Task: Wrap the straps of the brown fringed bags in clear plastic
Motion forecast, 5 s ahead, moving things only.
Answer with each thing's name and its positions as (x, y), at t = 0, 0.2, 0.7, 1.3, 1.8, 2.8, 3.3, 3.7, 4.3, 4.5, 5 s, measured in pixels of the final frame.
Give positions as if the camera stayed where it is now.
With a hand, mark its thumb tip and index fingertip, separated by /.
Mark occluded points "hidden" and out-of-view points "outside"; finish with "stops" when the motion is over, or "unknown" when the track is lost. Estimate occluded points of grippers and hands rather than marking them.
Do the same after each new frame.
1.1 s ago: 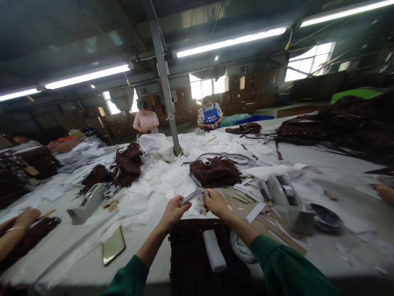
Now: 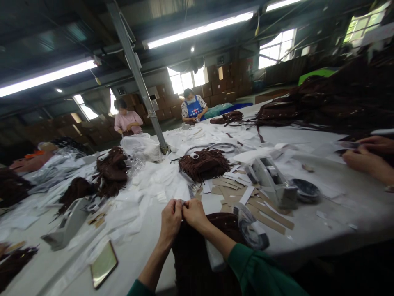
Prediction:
plastic-sleeved bag strap: (183, 205) (185, 202) (186, 202) (189, 208) (180, 205) (185, 206) (190, 206) (192, 208) (192, 209) (192, 209) (188, 215)
left hand: (181, 200)/(182, 207) (184, 199)/(180, 193) (184, 207)/(183, 204) (187, 211)/(187, 210) (179, 208)/(180, 213) (187, 211)/(184, 216) (192, 216)/(193, 211) (195, 220)/(195, 215) (192, 213)/(192, 218) (191, 214)/(192, 217) (188, 219)/(186, 214)
right hand: (181, 204)/(183, 214) (184, 199)/(185, 204) (185, 202)/(187, 206) (191, 210)/(193, 211) (185, 205)/(183, 207) (187, 209)/(186, 216) (190, 208)/(188, 213) (193, 208)/(192, 214) (192, 213)/(191, 216) (190, 214)/(191, 217) (216, 190)/(216, 193)

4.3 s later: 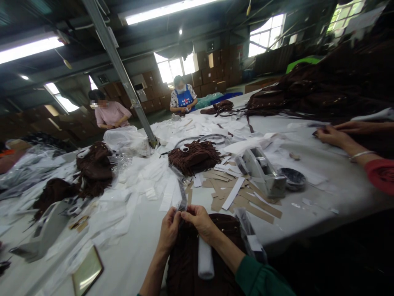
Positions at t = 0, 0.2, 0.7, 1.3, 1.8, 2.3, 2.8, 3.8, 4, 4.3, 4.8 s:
plastic-sleeved bag strap: (182, 206) (182, 205) (178, 211) (177, 211) (172, 211) (175, 212) (176, 213) (182, 199) stops
small brown and white cardboard strip: hidden hidden (211, 181) (216, 186) (180, 214) (178, 216) (178, 214) (177, 200) (176, 201) (176, 201) (183, 203)
left hand: (182, 210)/(182, 215) (181, 211)/(182, 213) (178, 215)/(176, 210) (174, 214)/(176, 215) (170, 214)/(173, 215) (173, 216)/(176, 217) (173, 215)/(176, 219) (182, 203)/(176, 199) (181, 203)/(184, 202) (182, 202)/(185, 209) (183, 204)/(185, 210)
right hand: (181, 211)/(181, 213) (180, 211)/(181, 214) (207, 183)/(207, 186) (215, 184)/(214, 185) (179, 210)/(181, 215) (177, 213)/(179, 217) (175, 214)/(177, 213) (181, 203)/(183, 203) (181, 203)/(183, 204) (181, 203)/(183, 205) (184, 200)/(186, 205)

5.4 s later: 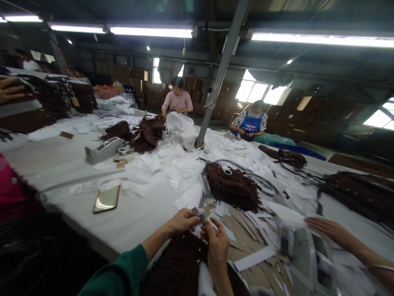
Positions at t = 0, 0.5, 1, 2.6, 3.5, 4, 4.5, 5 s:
plastic-sleeved bag strap: (201, 216) (201, 220) (200, 231) (195, 225) (195, 224) (194, 223) (190, 225) (190, 228)
small brown and white cardboard strip: (206, 220) (203, 224) (202, 227) (196, 219) (195, 223) (194, 223) (190, 225) (188, 228)
left hand: (202, 218)/(198, 226) (200, 224)/(199, 229) (204, 239)/(195, 241) (201, 220)/(198, 226) (201, 228)/(193, 231) (194, 227)/(192, 229) (192, 230)/(194, 233) (190, 228)/(192, 229)
right hand: (205, 221)/(207, 218) (208, 232)/(203, 231) (205, 230)/(202, 232) (201, 228)/(198, 224) (202, 229)/(191, 225) (203, 229)/(193, 218) (317, 266)/(311, 257) outside

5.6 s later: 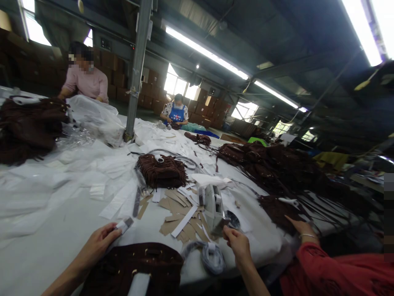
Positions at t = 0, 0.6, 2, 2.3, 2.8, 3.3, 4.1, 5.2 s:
plastic-sleeved bag strap: (124, 225) (128, 223) (126, 226) (127, 221) (126, 216) (129, 227) (130, 228) (113, 216)
coiled plastic-wrapped strap with white band: (212, 257) (212, 257) (212, 257) (212, 257) hidden hidden hidden (215, 244)
small brown and white cardboard strip: (122, 226) (130, 223) (129, 224) (130, 220) (124, 217) (131, 226) (134, 225) (113, 212)
piece of clear tape: (223, 224) (167, 230) (131, 223) (131, 219) (125, 216) hidden hidden hidden
left hand: (124, 226)/(124, 224) (129, 228)/(130, 229) (125, 232)/(130, 225) (127, 225)/(130, 225) (120, 207)/(124, 223) (131, 213)/(126, 221) (126, 210)/(131, 208) (108, 222)/(102, 229)
right hand: (226, 225)/(223, 231) (167, 235)/(167, 239) (129, 225)/(144, 215) (128, 221)/(137, 210) (127, 218)/(133, 204) (129, 234)/(126, 205) (132, 226)/(137, 222) (207, 247)/(213, 240)

